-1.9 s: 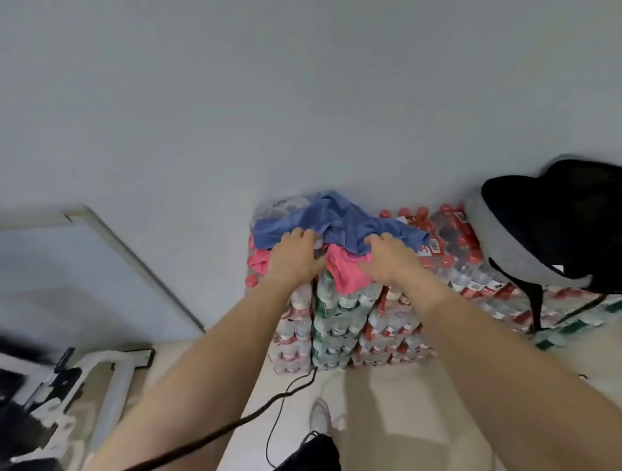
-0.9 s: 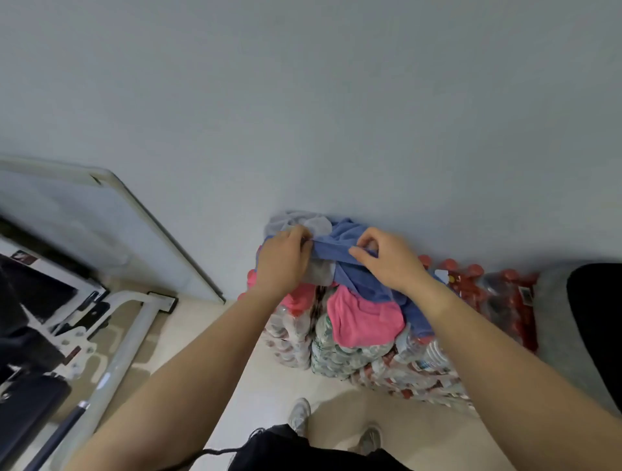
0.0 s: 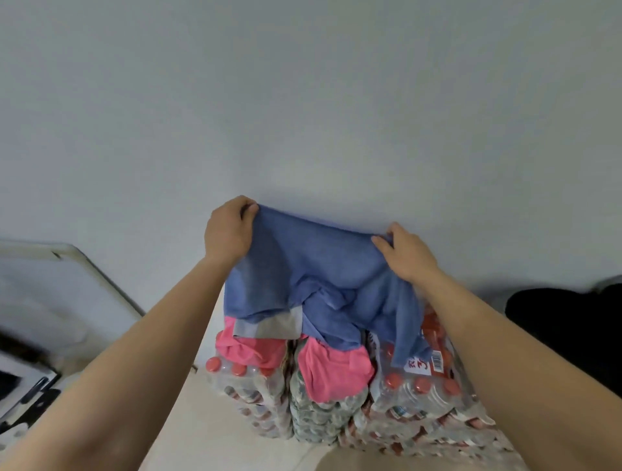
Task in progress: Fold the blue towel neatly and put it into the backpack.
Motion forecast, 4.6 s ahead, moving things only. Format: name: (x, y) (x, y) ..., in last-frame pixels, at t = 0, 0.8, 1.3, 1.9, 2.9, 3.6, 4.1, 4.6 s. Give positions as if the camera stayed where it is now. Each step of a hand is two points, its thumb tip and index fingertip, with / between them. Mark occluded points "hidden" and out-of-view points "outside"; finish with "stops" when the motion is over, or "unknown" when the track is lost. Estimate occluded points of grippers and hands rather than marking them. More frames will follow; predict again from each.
blue towel: (326, 264) (326, 248) (309, 296) (327, 304) (299, 300) (297, 305) (301, 303) (298, 311)
left hand: (250, 205)/(255, 211) (214, 162)/(217, 169) (340, 307)/(344, 290) (329, 279)/(326, 274) (291, 296)/(292, 296) (280, 291)/(278, 288) (294, 281)/(301, 278) (292, 295)/(295, 292)
right hand: (374, 237)/(389, 245) (416, 231)/(416, 231) (350, 292)/(352, 299) (390, 293)/(400, 312) (304, 306)/(300, 306) (306, 286)/(305, 286) (298, 279)/(302, 282) (296, 290)/(301, 294)

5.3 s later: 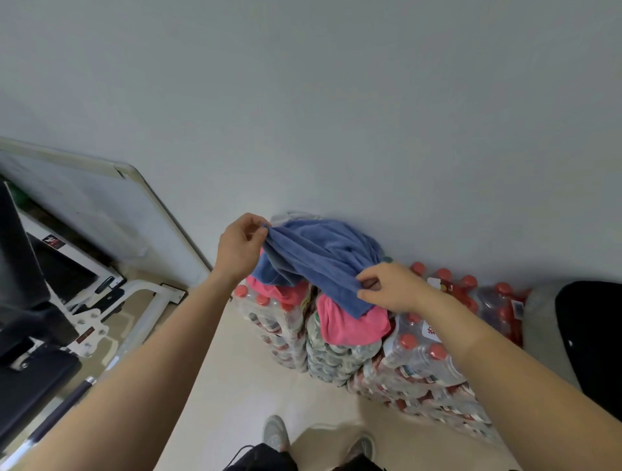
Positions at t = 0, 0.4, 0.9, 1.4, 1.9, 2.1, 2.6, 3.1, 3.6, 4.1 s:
blue towel: (321, 256) (304, 265) (282, 269) (286, 217) (305, 212) (313, 219) (315, 224) (312, 229) (316, 239) (321, 232)
left hand: (261, 231)/(269, 230) (254, 256)/(261, 259) (237, 247)/(244, 249) (240, 153)/(247, 151) (239, 130)/(249, 129) (247, 141)/(257, 140) (255, 146)/(264, 144) (255, 163)/(264, 161) (251, 175)/(259, 173) (252, 163)/(260, 161)
right hand: (361, 295)/(354, 289) (331, 268)/(326, 261) (299, 264)/(299, 256) (304, 184)/(326, 184) (403, 219)/(395, 206) (416, 215)/(391, 224) (404, 250)/(402, 252) (380, 232)/(389, 232) (403, 233)/(399, 233) (413, 236)/(416, 231)

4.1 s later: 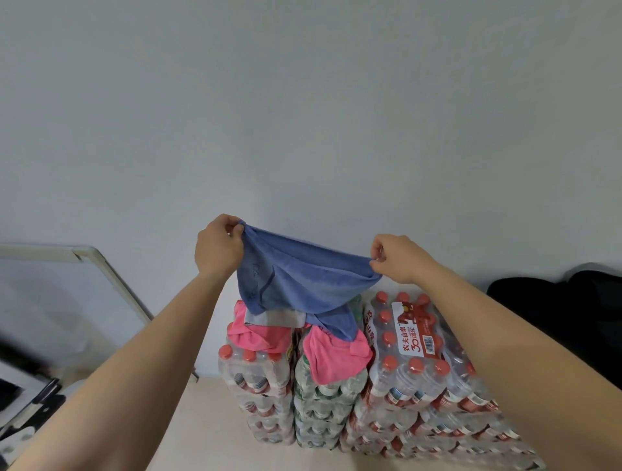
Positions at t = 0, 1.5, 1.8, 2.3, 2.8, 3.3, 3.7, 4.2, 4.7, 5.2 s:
blue towel: (301, 273) (294, 275) (298, 269) (356, 222) (389, 313) (393, 312) (391, 334) (388, 336) stops
left hand: (234, 224)/(240, 222) (229, 223)/(234, 221) (230, 222)/(234, 219) (260, 173)/(265, 175) (318, 238)/(318, 239) (335, 262)/(335, 266) (338, 349)/(344, 341) (339, 359)/(344, 360) (387, 345)/(380, 321) (353, 314)/(355, 307)
right hand: (374, 263)/(375, 259) (377, 283)/(371, 287) (387, 260)/(391, 259) (453, 160)/(445, 160) (462, 247)/(462, 251) (462, 271)/(456, 281) (455, 341)/(444, 335) (449, 354)/(440, 346) (402, 338)/(403, 314) (428, 325)/(411, 299)

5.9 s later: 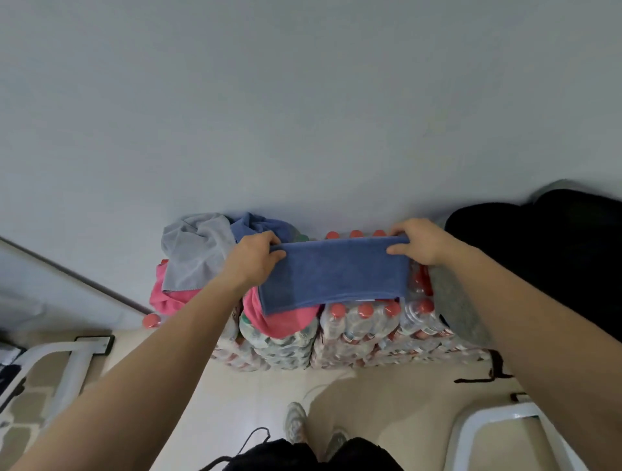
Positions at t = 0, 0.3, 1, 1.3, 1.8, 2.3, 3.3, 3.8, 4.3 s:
blue towel: (335, 271) (331, 262) (325, 261) (328, 255) (362, 269) (367, 268) (359, 280) (366, 282) (361, 270)
left hand: (280, 249)/(274, 250) (277, 229)/(266, 232) (279, 245)/(270, 228) (293, 235)/(293, 216) (372, 269)/(372, 241) (379, 268)/(383, 263) (343, 270)/(326, 266) (355, 261)/(349, 250) (336, 261)/(334, 252)
right hand: (388, 251)/(390, 243) (387, 243)/(392, 244) (336, 279)/(344, 248) (324, 278)/(338, 244) (392, 316)/(393, 289) (405, 289)/(399, 276) (370, 272)/(365, 242) (378, 274)/(378, 256) (380, 254)/(375, 239)

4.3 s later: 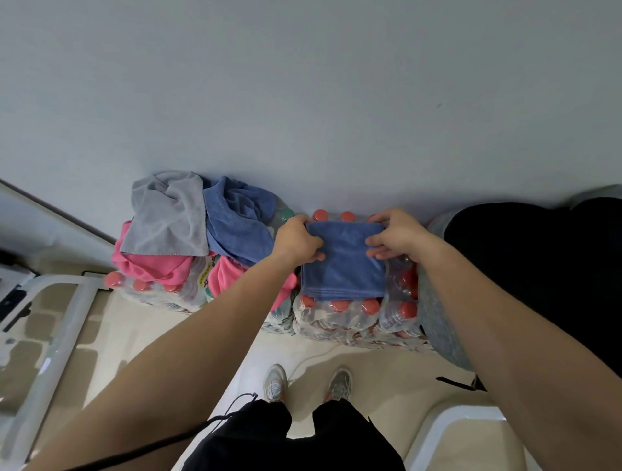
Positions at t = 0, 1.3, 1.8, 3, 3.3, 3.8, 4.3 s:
blue towel: (343, 259) (340, 274) (351, 268) (346, 277) (343, 285) (455, 281) (515, 269)
left hand: (316, 246)/(316, 235) (313, 289)/(314, 276) (337, 253)/(332, 256) (337, 268)/(338, 250) (336, 290)/(326, 272) (452, 268)/(430, 240) (488, 261)/(492, 239)
right hand: (368, 245)/(366, 227) (356, 268)/(373, 280) (348, 277)/(352, 250) (351, 277)/(359, 253) (349, 295)/(362, 281) (485, 290)/(513, 271) (541, 273)/(572, 257)

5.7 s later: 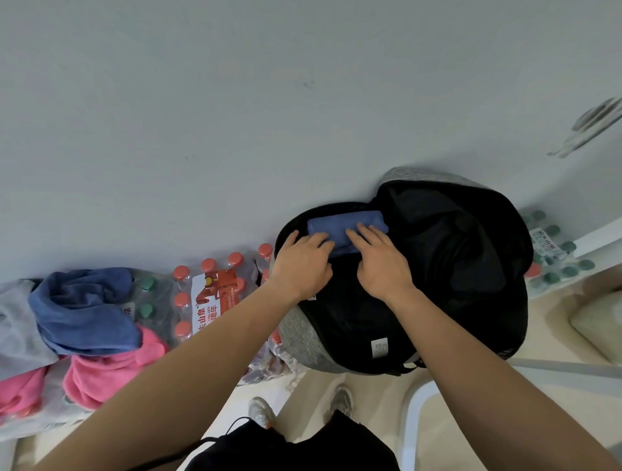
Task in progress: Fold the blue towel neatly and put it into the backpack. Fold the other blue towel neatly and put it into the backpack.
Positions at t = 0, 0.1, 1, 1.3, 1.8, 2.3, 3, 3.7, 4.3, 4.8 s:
blue towel: (84, 311) (84, 311) (84, 311) (84, 311) (83, 305) (77, 300) (74, 287) (79, 285) (93, 299) (91, 270)
left hand: (325, 266)/(328, 245) (326, 273)/(329, 249) (192, 270)/(194, 247) (77, 329)/(87, 313) (55, 349)/(64, 332) (55, 329)/(53, 317) (12, 227)/(14, 232) (21, 230)/(10, 213) (43, 265)/(53, 262) (27, 287)/(25, 306)
right hand: (366, 260)/(352, 227) (371, 258)/(355, 227) (239, 263)/(233, 235) (137, 313)/(133, 281) (96, 362)/(90, 334) (82, 293)/(78, 296) (54, 282)/(86, 273) (40, 229)/(37, 233) (43, 252)/(41, 253) (62, 179)/(61, 187)

